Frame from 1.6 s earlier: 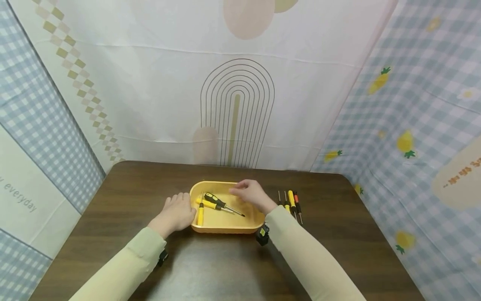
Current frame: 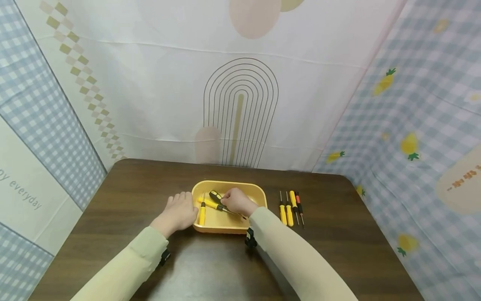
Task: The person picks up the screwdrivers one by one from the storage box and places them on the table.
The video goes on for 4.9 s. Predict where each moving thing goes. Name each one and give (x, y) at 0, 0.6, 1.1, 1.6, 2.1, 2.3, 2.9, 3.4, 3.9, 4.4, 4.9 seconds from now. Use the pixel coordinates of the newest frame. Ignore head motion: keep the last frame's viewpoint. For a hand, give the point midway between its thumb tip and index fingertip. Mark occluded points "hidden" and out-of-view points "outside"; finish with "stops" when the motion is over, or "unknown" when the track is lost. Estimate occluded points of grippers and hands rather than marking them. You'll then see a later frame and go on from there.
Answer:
black and yellow screwdriver: (222, 201) (230, 197) (242, 188) (257, 183) (268, 184) (275, 186) (295, 192) (303, 199) (306, 204) stops
right hand: (224, 203) (230, 197) (241, 187) (257, 182) (268, 181) (275, 183) (296, 189) (303, 195) (306, 202) (307, 205) (306, 206)

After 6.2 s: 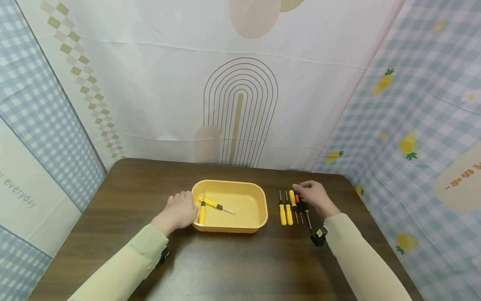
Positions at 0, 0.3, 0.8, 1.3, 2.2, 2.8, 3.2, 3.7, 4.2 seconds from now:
yellow-handled screwdriver: hidden hidden hidden hidden (227, 225) (226, 215) (237, 193) (263, 190) (286, 192)
right hand: (299, 186) (272, 182) (240, 206) (239, 219) (238, 223) (239, 218) (247, 201) (268, 197) (291, 199)

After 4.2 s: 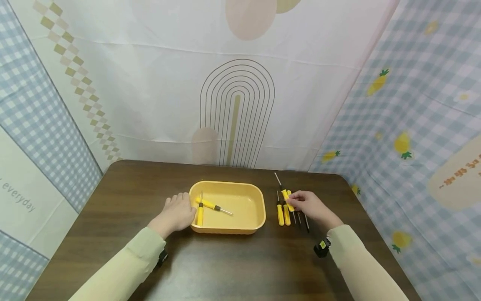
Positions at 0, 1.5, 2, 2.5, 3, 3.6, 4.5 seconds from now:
yellow-handled screwdriver: (284, 192) (309, 211) stops
right hand: (288, 199) (314, 219) (317, 213) (296, 183) (237, 196) (207, 216) (206, 219)

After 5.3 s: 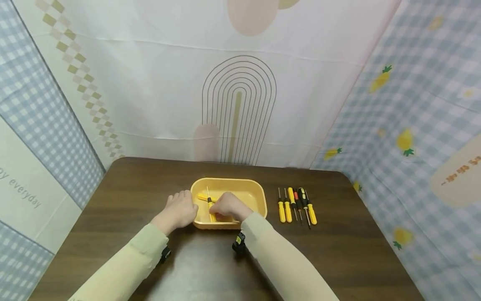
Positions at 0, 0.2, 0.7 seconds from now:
yellow-handled screwdriver: (210, 204) (216, 203) (230, 196)
right hand: (216, 213) (220, 211) (233, 202)

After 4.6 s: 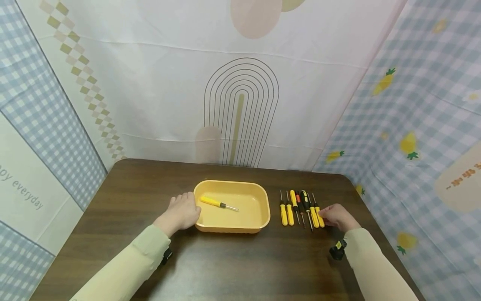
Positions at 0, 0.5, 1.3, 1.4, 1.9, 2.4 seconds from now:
right hand: (321, 215) (322, 214) (315, 193) (310, 192) (288, 186) (265, 184)

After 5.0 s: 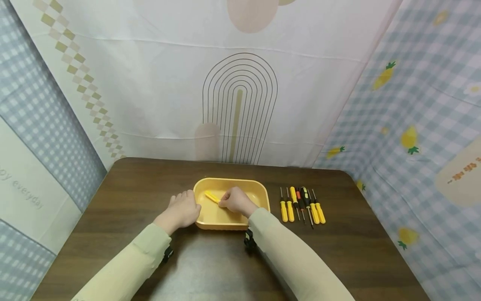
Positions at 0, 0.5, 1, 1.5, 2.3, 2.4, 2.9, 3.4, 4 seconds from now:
yellow-handled screwdriver: (220, 202) (224, 205) (237, 195) (265, 183) (311, 188) (314, 190) (324, 201) (322, 204) (322, 204)
right hand: (222, 204) (226, 208) (240, 199) (266, 184) (312, 189) (315, 190) (325, 201) (323, 205) (323, 205)

